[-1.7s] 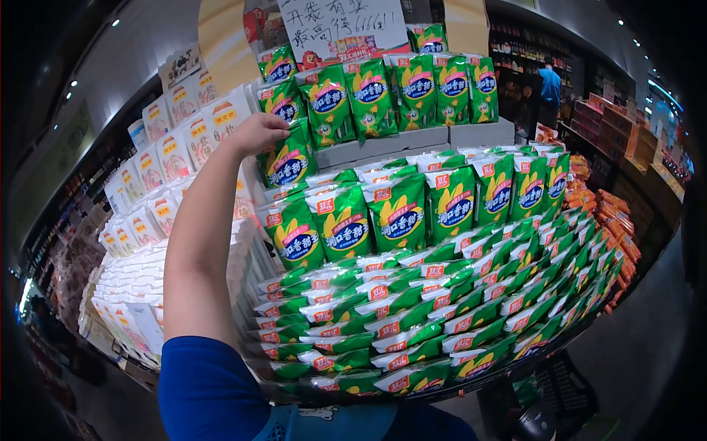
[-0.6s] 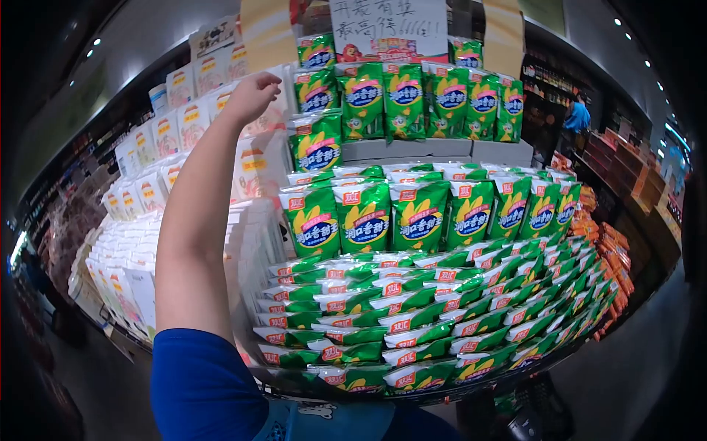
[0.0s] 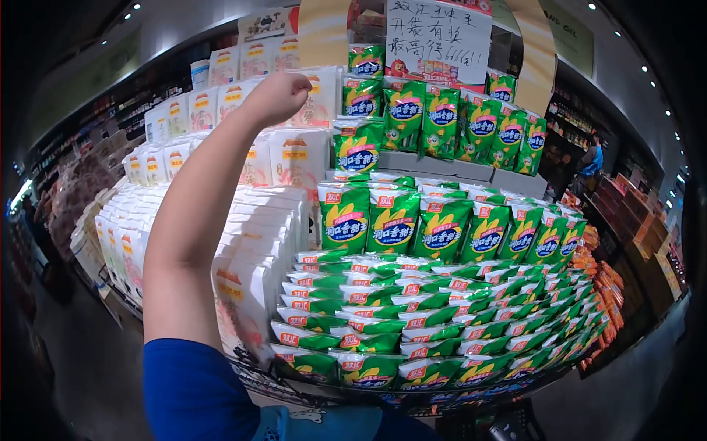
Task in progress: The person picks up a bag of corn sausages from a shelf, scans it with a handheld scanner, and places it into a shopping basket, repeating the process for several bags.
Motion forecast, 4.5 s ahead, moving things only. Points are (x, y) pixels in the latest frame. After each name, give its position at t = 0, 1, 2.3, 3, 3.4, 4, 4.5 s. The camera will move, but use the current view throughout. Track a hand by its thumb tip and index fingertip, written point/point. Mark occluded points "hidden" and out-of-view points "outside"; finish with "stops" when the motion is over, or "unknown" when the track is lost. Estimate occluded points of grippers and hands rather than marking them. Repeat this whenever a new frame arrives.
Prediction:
black handheld barcode scanner: (504, 433) outside outside outside hidden outside outside
left hand: (304, 94)/(308, 89) outside outside outside outside outside outside
right hand: outside/(498, 424) outside outside outside unknown

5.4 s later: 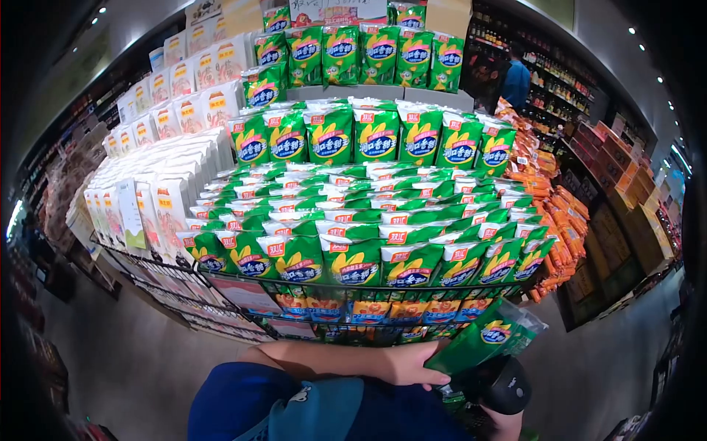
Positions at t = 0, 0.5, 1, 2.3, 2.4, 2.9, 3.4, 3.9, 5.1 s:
black handheld barcode scanner: (503, 386) (525, 369) (518, 356) (515, 331) (502, 330) (442, 377) (431, 384) (431, 371) (426, 325)
green corn sausage bag: (484, 343) (468, 223) (493, 231) (460, 328) (456, 319) (428, 320) (415, 318) (396, 307) (307, 69)
left hand: (448, 380)/(458, 359) (461, 274)/(471, 254) (482, 283)/(495, 264) (441, 306)/(462, 311) (440, 308)/(460, 299) (405, 305)/(418, 300) (394, 278)/(389, 305) (378, 301)/(389, 290) (302, 50)/(304, 47)
right hand: (472, 401)/(497, 360) (491, 385)/(513, 350) (493, 375)/(502, 359) (488, 359)/(510, 308) (473, 357)/(494, 310) (420, 385)/(418, 345) (405, 377)/(401, 326) (398, 358)/(401, 305) (402, 330)/(434, 296)

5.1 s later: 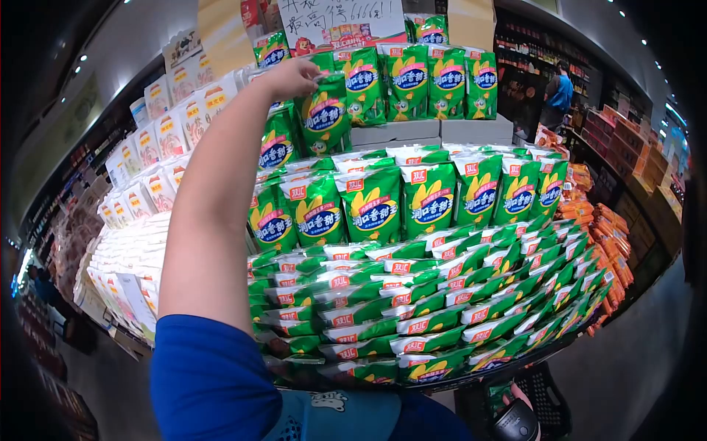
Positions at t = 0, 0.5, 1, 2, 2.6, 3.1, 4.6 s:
black handheld barcode scanner: (516, 422) (507, 422) (502, 429) (501, 437) (501, 438) (501, 440) (497, 427)
green corn sausage bag: (325, 112) (319, 122) (319, 127) (321, 116) (319, 117) (318, 120) (328, 121)
left hand: (315, 88)/(316, 82) (306, 99)/(305, 93) (307, 99)/(303, 90) (320, 143)/(326, 142) (325, 137)/(329, 136) (325, 142)/(329, 139) (331, 141)/(334, 129)
right hand: (495, 434)/(520, 389) (483, 435)/(510, 393) (483, 440)/(507, 402) outside/(505, 413) outside/(504, 414) outside/(502, 417) outside/(501, 405)

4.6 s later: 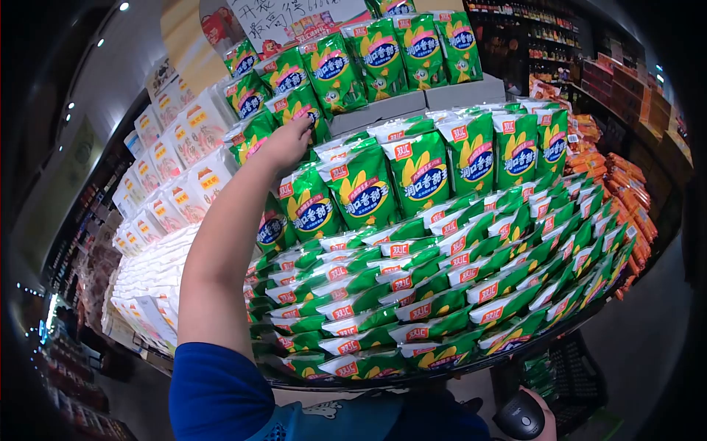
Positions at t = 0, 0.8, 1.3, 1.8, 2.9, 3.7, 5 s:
black handheld barcode scanner: (519, 416) (524, 402) (522, 408) (520, 417) (521, 434) (518, 439) outside
left hand: (310, 133)/(312, 121) (274, 108)/(273, 103) (276, 98)/(268, 90) (248, 136)/(242, 116) (303, 141)/(301, 142) (293, 131)/(296, 127) (548, 408)/(547, 405)
right hand: (501, 434)/(523, 390) (511, 419)/(527, 379) (507, 425)/(526, 385) (505, 432)/(523, 396) outside/(527, 415) outside/(523, 418) outside

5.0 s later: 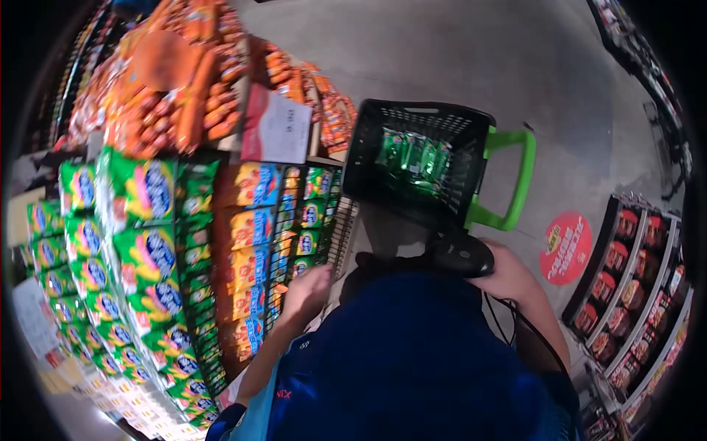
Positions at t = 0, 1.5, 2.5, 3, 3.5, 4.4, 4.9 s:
black handheld barcode scanner: (460, 255) (507, 252) (224, 403) (225, 433) outside (175, 417) (137, 408)
green corn sausage bag: hidden (399, 168) (158, 351) (139, 364) (150, 383) (199, 408) (176, 388)
left hand: (324, 276)/(327, 269) (359, 196)/(357, 199) (183, 378)/(177, 356) (158, 382)/(140, 354) (164, 397)/(147, 372) (206, 409)/(231, 418) (199, 393)/(199, 364)
right hand: (466, 282)/(460, 253) (497, 283)/(493, 245) (239, 414)/(217, 379) (238, 434)/(217, 417) outside/(232, 434) (202, 435)/(171, 401) (172, 429)/(128, 379)

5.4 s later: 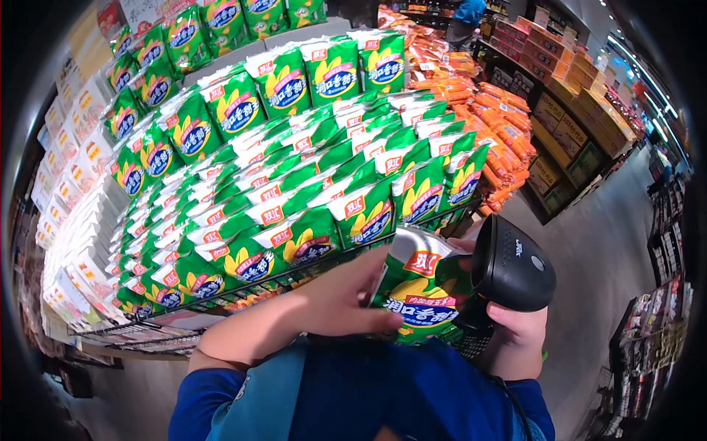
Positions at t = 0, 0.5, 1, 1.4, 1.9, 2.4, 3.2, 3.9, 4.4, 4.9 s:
black handheld barcode scanner: (513, 265) (448, 316) (432, 333) (403, 316) (359, 311) (341, 325) (298, 308) (327, 307) (332, 328) (346, 333)
green corn sausage bag: (420, 291) (333, 194) (336, 201) (302, 178) (240, 180) (213, 243) (105, 206) (147, 64) (155, 88) (155, 89)
left hand: (405, 309)/(424, 263) (278, 138)/(320, 130) (287, 127)/(327, 132) (246, 124)/(290, 119) (189, 139)/(231, 120) (182, 217)/(224, 200) (97, 172)/(102, 171) (133, 47)/(138, 44) (142, 73)/(146, 66) (143, 73)/(148, 66)
right hand: (487, 315)/(483, 228) (423, 318)/(412, 269) (399, 314)/(398, 289) (378, 304)/(368, 283) (341, 326)/(330, 295) (308, 322)/(285, 252) (267, 293)/(265, 236) (284, 323)/(314, 257) (291, 342)/(321, 281) (309, 341)/(337, 288)

